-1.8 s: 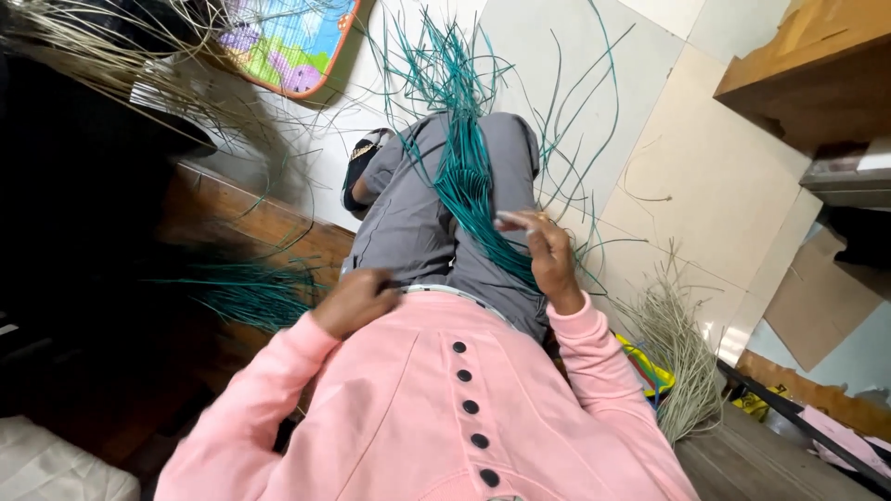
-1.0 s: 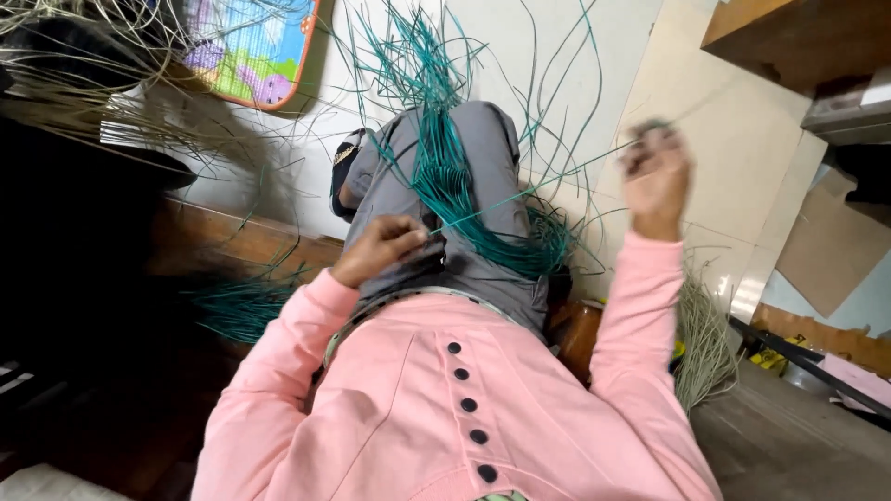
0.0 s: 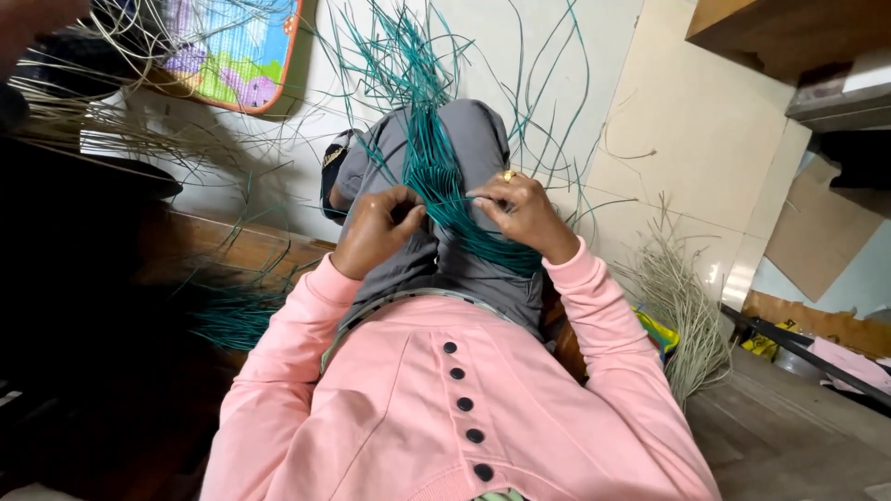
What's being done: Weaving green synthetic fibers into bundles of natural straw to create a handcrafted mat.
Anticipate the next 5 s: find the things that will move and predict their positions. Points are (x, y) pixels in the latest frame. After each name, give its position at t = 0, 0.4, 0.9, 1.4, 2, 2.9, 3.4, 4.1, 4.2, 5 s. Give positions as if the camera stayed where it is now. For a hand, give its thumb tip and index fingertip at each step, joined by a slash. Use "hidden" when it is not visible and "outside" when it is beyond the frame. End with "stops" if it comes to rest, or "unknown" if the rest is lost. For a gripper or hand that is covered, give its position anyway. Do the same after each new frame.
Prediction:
single green fiber strand: (448, 203) (460, 207) (460, 203) (471, 210) (484, 199) (487, 213) (485, 213) (465, 191) (475, 155) (463, 194)
left hand: (422, 211)/(421, 210) (449, 210)/(454, 216) (456, 212)/(459, 206) (462, 217)/(467, 218) (451, 240)/(451, 246) (386, 288)/(389, 295) (317, 307)/(314, 314) (461, 222)/(464, 214) (462, 205)/(464, 187) (451, 170)/(452, 169)
right hand: (474, 202)/(468, 196) (465, 200)/(459, 199) (467, 206)/(464, 201) (477, 197)/(478, 192) (512, 165)/(515, 162) (580, 146)/(582, 146) (645, 123)/(646, 129) (476, 169)/(465, 163) (483, 171)/(475, 159) (473, 203)/(480, 216)

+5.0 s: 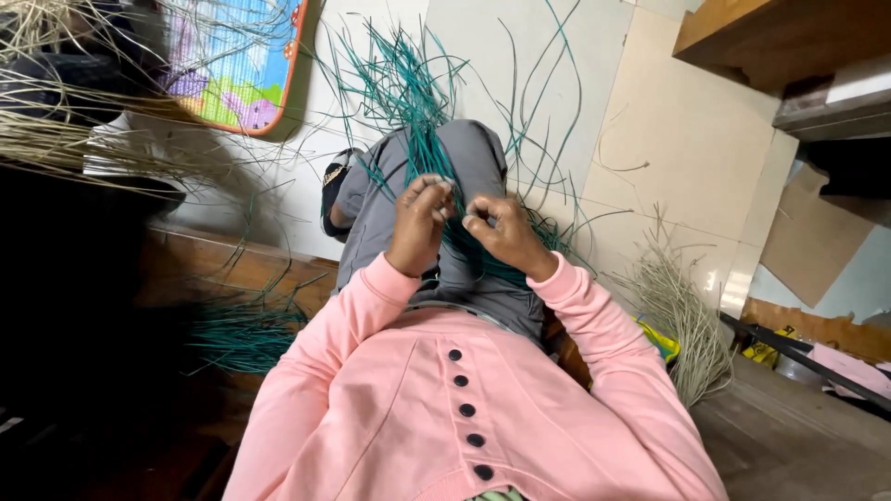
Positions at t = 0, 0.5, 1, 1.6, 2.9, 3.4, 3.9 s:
single green fiber strand: (458, 206) (455, 185) (446, 171) (408, 171) (502, 190) (530, 196) (547, 201)
left hand: (446, 184)/(447, 182) (412, 115)/(403, 117) (374, 84)/(374, 84) (304, 47)/(307, 48) (485, 189)/(476, 204) (485, 211)/(478, 219) (482, 221)/(476, 227)
right hand: (468, 215)/(476, 227) (487, 236)/(496, 250) (507, 251)/(513, 257) (517, 276)/(527, 280) (512, 178)/(512, 198) (547, 185)/(551, 200) (567, 188)/(572, 202)

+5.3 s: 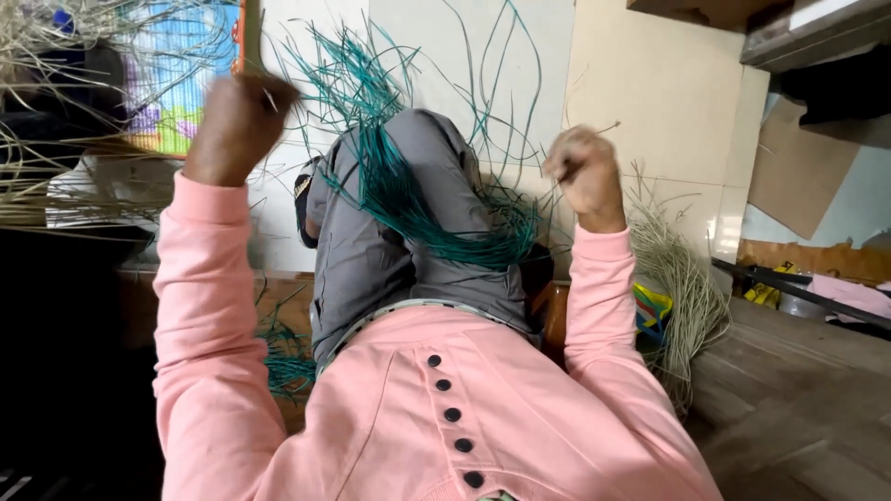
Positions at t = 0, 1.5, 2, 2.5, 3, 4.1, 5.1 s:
single green fiber strand: hidden (453, 222) (458, 237) (476, 235) (485, 210) (437, 194) (435, 189)
left hand: (294, 94)/(295, 89) (454, 236)/(449, 256) (457, 253)/(446, 274) (470, 274)/(459, 287) (470, 281)/(454, 297) (440, 208)/(438, 200) (437, 177)/(433, 174)
right hand: (571, 147)/(568, 154) (453, 225)/(462, 227) (458, 225)/(472, 229) (479, 204)/(486, 208) (493, 172)/(492, 172) (460, 150)/(450, 160) (453, 211)/(462, 234)

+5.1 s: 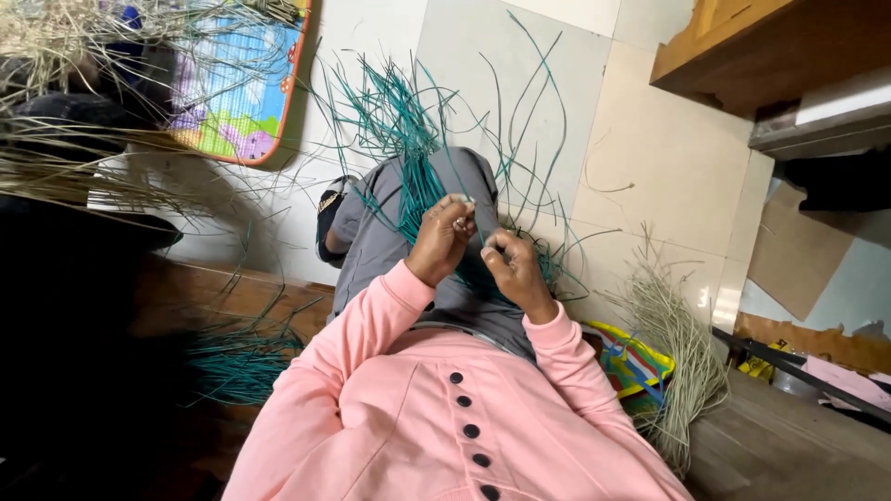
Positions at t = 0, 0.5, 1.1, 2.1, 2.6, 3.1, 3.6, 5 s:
single green fiber strand: (471, 216) (468, 240) (463, 241) (452, 235) (503, 207) (494, 223) (496, 228) (507, 240)
left hand: (472, 204)/(469, 202) (455, 172)/(448, 171) (440, 154)/(433, 155) (414, 126)/(410, 124) (495, 215)/(492, 226) (487, 229)/(484, 243) (488, 236)/(485, 250) (493, 264)/(487, 278)
right hand: (487, 238)/(492, 261) (480, 278)/(493, 300) (487, 318)/(497, 333) (490, 331)/(494, 341) (520, 182)/(510, 196) (496, 220)/(494, 227) (494, 232)/(495, 238) (516, 218)/(518, 217)

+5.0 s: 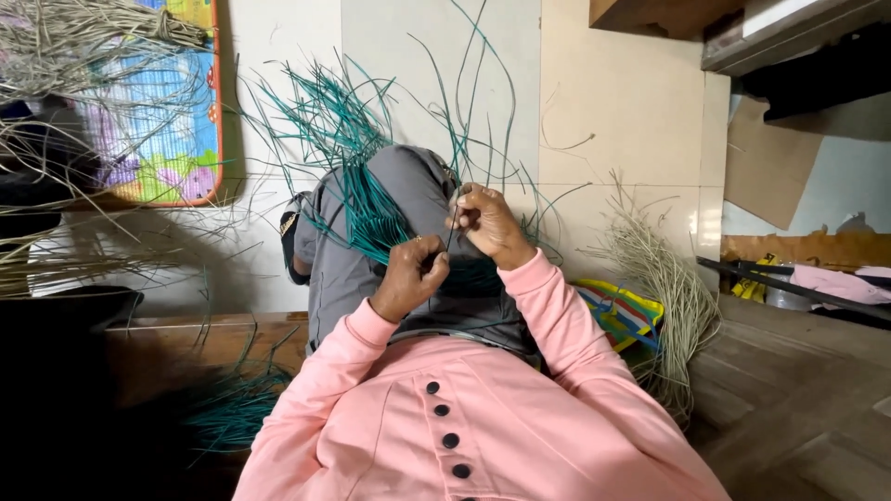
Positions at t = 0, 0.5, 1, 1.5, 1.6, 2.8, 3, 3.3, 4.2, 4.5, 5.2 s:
single green fiber strand: (452, 223) (424, 213) (439, 214) (458, 218) (460, 215) (432, 193) (411, 197) (432, 191) (433, 194) (433, 195) (424, 194)
left hand: (441, 252)/(439, 267) (425, 222)/(429, 233) (440, 229)/(442, 242) (454, 246)/(448, 264) (453, 250)/(448, 268) (426, 180)/(428, 190) (395, 158)/(400, 164) (423, 179)/(427, 189) (424, 183)/(425, 198) (424, 184)/(424, 201) (416, 180)/(418, 194)
right hand: (457, 198)/(460, 197) (428, 212)/(429, 208) (438, 209)/(440, 205) (460, 184)/(467, 183) (463, 179)/(468, 179) (439, 208)/(437, 215) (427, 220)/(424, 222) (438, 193)/(436, 199) (436, 201)/(434, 207) (438, 202)/(435, 209) (435, 211)/(434, 218)

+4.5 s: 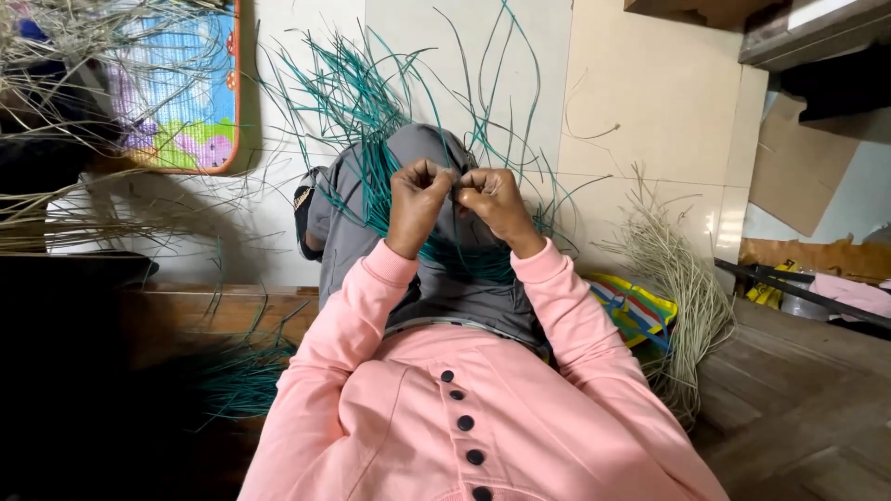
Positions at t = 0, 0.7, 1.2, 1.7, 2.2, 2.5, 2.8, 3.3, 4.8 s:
single green fiber strand: (455, 185) (447, 184) (434, 184) (442, 158) (427, 155) (419, 165) (410, 171) (443, 156) (408, 164)
left hand: (447, 173)/(447, 190) (440, 169)/(442, 182) (420, 151)/(419, 160) (437, 159)/(434, 167) (420, 153)/(428, 177) (422, 163)/(427, 190) (423, 175)/(422, 203) (444, 162)/(442, 162) (283, 179)/(289, 196)
right hand: (460, 193)/(456, 199) (456, 201)/(455, 209) (451, 208)/(449, 215) (452, 163)/(444, 163) (446, 147)/(441, 149) (445, 140)/(444, 142) (461, 135)/(459, 139) (453, 159)/(445, 163) (544, 149)/(543, 149)

